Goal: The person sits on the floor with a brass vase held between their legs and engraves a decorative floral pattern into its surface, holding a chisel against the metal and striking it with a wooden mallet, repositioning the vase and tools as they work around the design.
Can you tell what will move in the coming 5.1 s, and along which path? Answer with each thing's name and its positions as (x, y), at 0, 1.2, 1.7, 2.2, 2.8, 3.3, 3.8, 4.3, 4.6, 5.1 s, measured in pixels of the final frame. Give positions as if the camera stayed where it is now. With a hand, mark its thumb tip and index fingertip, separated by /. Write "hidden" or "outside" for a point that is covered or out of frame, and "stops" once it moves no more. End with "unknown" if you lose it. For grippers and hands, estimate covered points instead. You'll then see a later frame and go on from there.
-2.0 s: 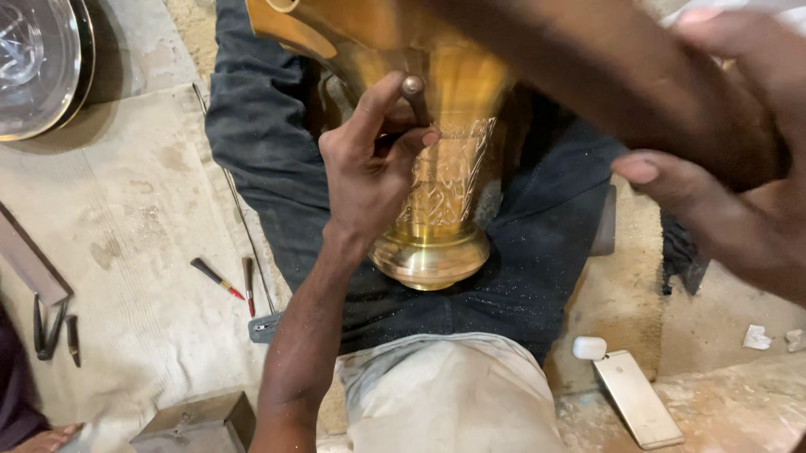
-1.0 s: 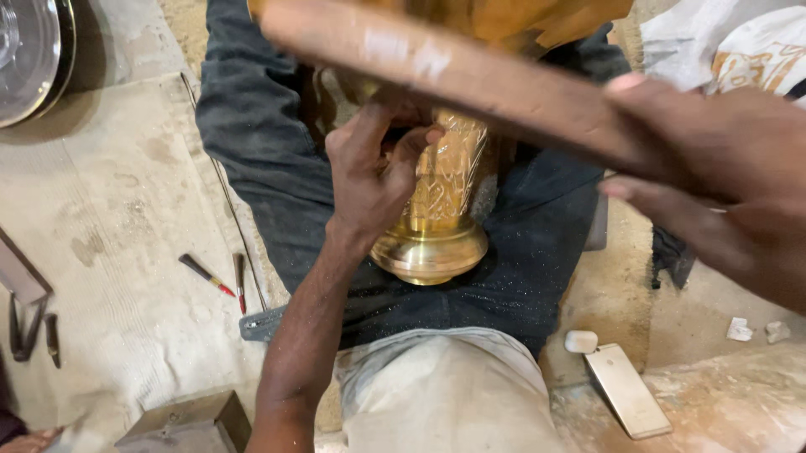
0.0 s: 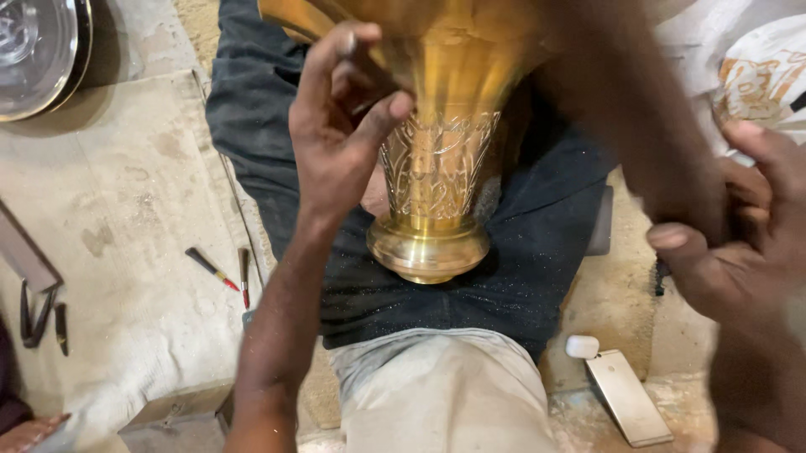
steel engraving chisel: (369, 68) (451, 105) (457, 98) (465, 92) (473, 87) (477, 89) (482, 85) (489, 83) (490, 81) (482, 93)
wooden bar mallet: (642, 113) (521, 74) (529, 64) (539, 58) (699, 42) (710, 51) (718, 55) (727, 66) (719, 66) (574, 71)
left hand: (412, 98)/(379, 37) (454, 120)/(460, 72) (450, 115)/(454, 86) (461, 119)/(466, 66) (461, 115)/(483, 60) (465, 113)/(488, 61) (460, 107)/(490, 52) (476, 107)/(496, 53) (478, 106)/(499, 49) (475, 107)/(506, 61)
right hand: (597, 219)/(645, 132) (615, 98)/(621, 54) (610, 97)/(625, 55) (593, 97)/(626, 83) (606, 99)/(629, 96) (616, 95)/(638, 82) (638, 102)/(659, 94) (660, 105)/(674, 101) (642, 110)/(673, 97) (641, 127)/(662, 99)

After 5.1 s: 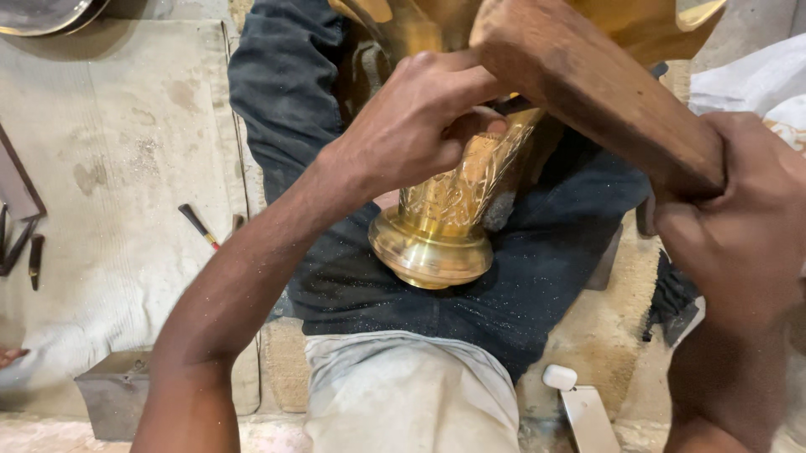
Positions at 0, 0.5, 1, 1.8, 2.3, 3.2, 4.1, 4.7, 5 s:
steel engraving chisel: (515, 104) (543, 90) (547, 91) (546, 93) (534, 98) (541, 85) (536, 86) (533, 90) (519, 102)
wooden bar mallet: (611, 101) (748, 127) (763, 123) (755, 115) (648, 99) (644, 62) (713, 121) (741, 102) (622, 116)
left hand: (505, 118)/(547, 76) (502, 112)/(550, 58) (520, 115)/(563, 53) (517, 115)/(569, 54) (503, 111)/(562, 67) (523, 108)/(557, 42) (517, 111)/(547, 50) (510, 112)/(556, 49) (497, 113)/(548, 65)
right hand: (667, 171)/(695, 147) (645, 133)/(715, 100) (663, 138)/(703, 124) (665, 147)/(696, 152) (671, 166)/(702, 151) (684, 134)/(707, 111) (648, 139)/(687, 153) (634, 159)/(664, 171) (636, 174)/(675, 156)

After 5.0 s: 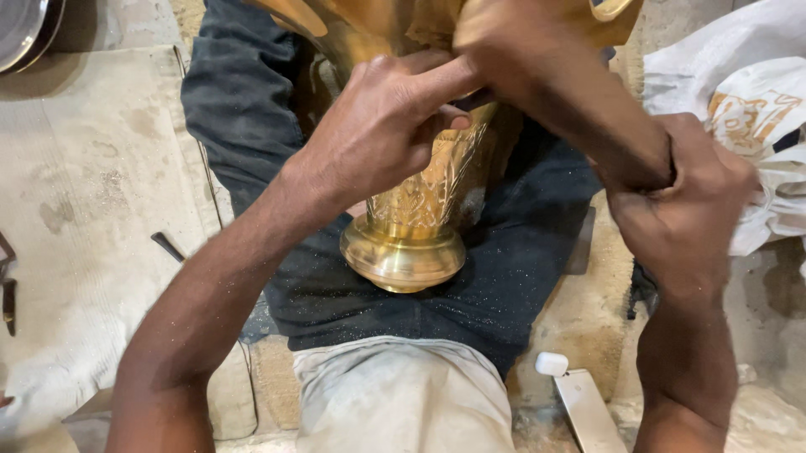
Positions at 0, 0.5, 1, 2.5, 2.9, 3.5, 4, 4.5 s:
steel engraving chisel: (476, 99) (420, 99) (438, 114) (449, 96) (447, 102) (449, 101) (448, 107) (457, 103)
wooden bar mallet: (579, 103) (640, 124) (482, 80) (696, 119) (489, 65) (504, 65) (618, 103) (655, 114)
left hand: (457, 112)/(497, 62) (440, 128)/(430, 65) (445, 123)/(436, 80) (452, 114)/(455, 57) (452, 117)/(452, 58) (451, 116)/(451, 69) (448, 127)/(455, 71) (453, 125)/(461, 76)
right hand: (599, 159)/(634, 138) (548, 189)/(568, 203) (604, 124)/(629, 105) (618, 122)/(621, 142) (606, 142)/(612, 120) (627, 151)/(636, 107) (606, 134)/(615, 91) (616, 146)/(630, 113)

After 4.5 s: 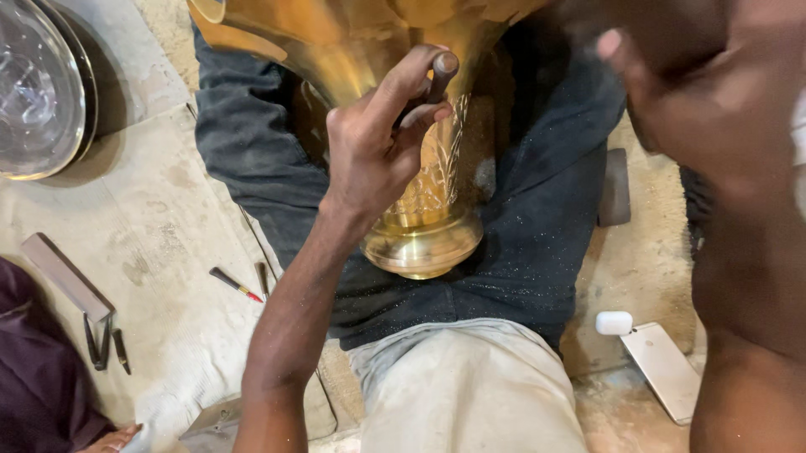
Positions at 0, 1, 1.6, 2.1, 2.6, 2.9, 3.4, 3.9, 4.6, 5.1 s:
steel engraving chisel: (440, 83) (447, 81) (438, 96) (441, 95) (446, 95) (449, 94) (452, 95) (453, 95) (454, 103) (461, 94)
wooden bar mallet: (661, 31) (690, 12) outside outside (693, 0) (649, 37) (735, 1) outside (521, 53) (707, 17)
left hand: (444, 105)/(434, 56) (443, 106)/(441, 50) (444, 113)/(435, 62) (441, 114)/(437, 66) (446, 113)/(442, 62) (453, 118)/(444, 74) (458, 120)/(449, 57) (454, 118)/(454, 63) (454, 118)/(461, 63) (457, 121)/(467, 60)
right hand: (626, 78)/(631, 39) (606, 79)/(632, 48) (669, 46)/(674, 18) (590, 80)/(618, 68) (586, 84)/(617, 71) (584, 76)/(622, 50) (609, 65)/(635, 50) (623, 74)/(654, 68) (650, 82)/(656, 61) (613, 85)/(658, 90)

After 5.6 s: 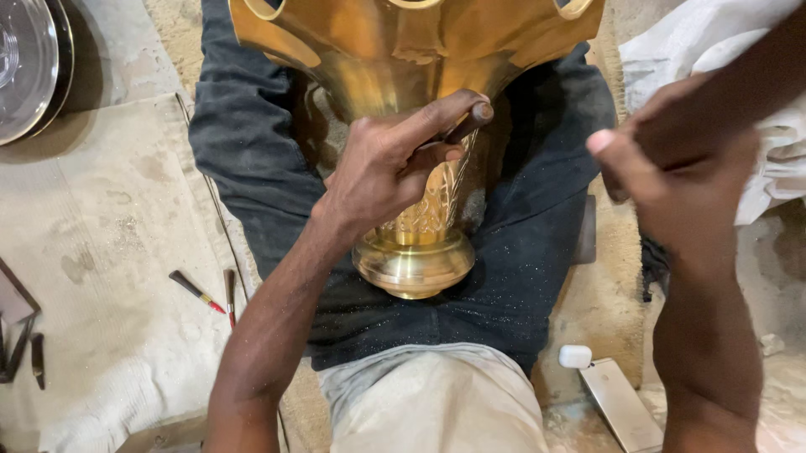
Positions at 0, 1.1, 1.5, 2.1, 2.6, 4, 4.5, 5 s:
steel engraving chisel: (466, 127) (464, 135) (470, 133) (467, 138) (478, 136) (486, 139) (487, 149) (493, 164)
wooden bar mallet: (724, 94) (550, 99) (734, 120) (559, 119) (591, 112) (676, 154) (633, 165) (601, 172)
left hand: (453, 150)/(475, 98) (459, 153)/(482, 104) (457, 154)/(484, 101) (461, 157)/(487, 108) (462, 153)/(497, 107) (464, 162)/(494, 121) (463, 164)/(503, 132) (462, 174)/(514, 144)
right hand: (621, 142)/(644, 131) (628, 147)/(640, 148) (626, 153)/(647, 146) (622, 171)/(638, 158) (630, 168)/(659, 172) (599, 182)/(630, 188) (599, 201)/(639, 194) (600, 219)/(634, 205)

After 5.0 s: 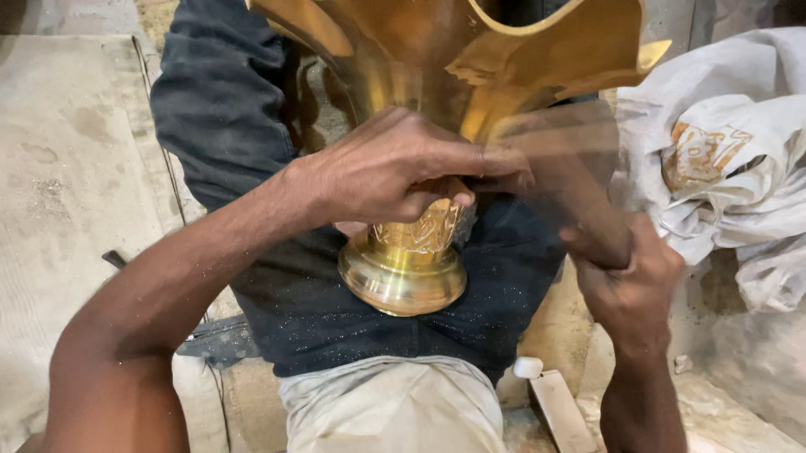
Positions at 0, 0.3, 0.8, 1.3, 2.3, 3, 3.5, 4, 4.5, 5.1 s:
steel engraving chisel: (494, 184) (497, 190) (473, 164) (157, 168) (464, 141) (462, 134) (465, 134) stops
wooden bar mallet: (582, 201) (593, 204) (588, 198) (488, 242) (628, 123) (587, 123) (575, 120) (623, 126) (600, 128) (607, 132)
left hand: (458, 186)/(520, 168) (464, 197)/(530, 175) (446, 161)/(488, 110) (187, 174)/(139, 139) (427, 157)/(486, 111) (425, 150)/(473, 113) (429, 154)/(477, 119) (431, 151)/(480, 106) (431, 151)/(479, 112) (437, 150)/(473, 110)
right hand: (573, 245)/(607, 237) (572, 244)/(614, 235) (557, 254)/(588, 257) (475, 289)/(474, 271) (559, 162)/(588, 159) (569, 169)/(593, 154) (558, 160)/(580, 150) (564, 154)/(587, 132) (546, 162)/(571, 157) (553, 161)/(575, 165)

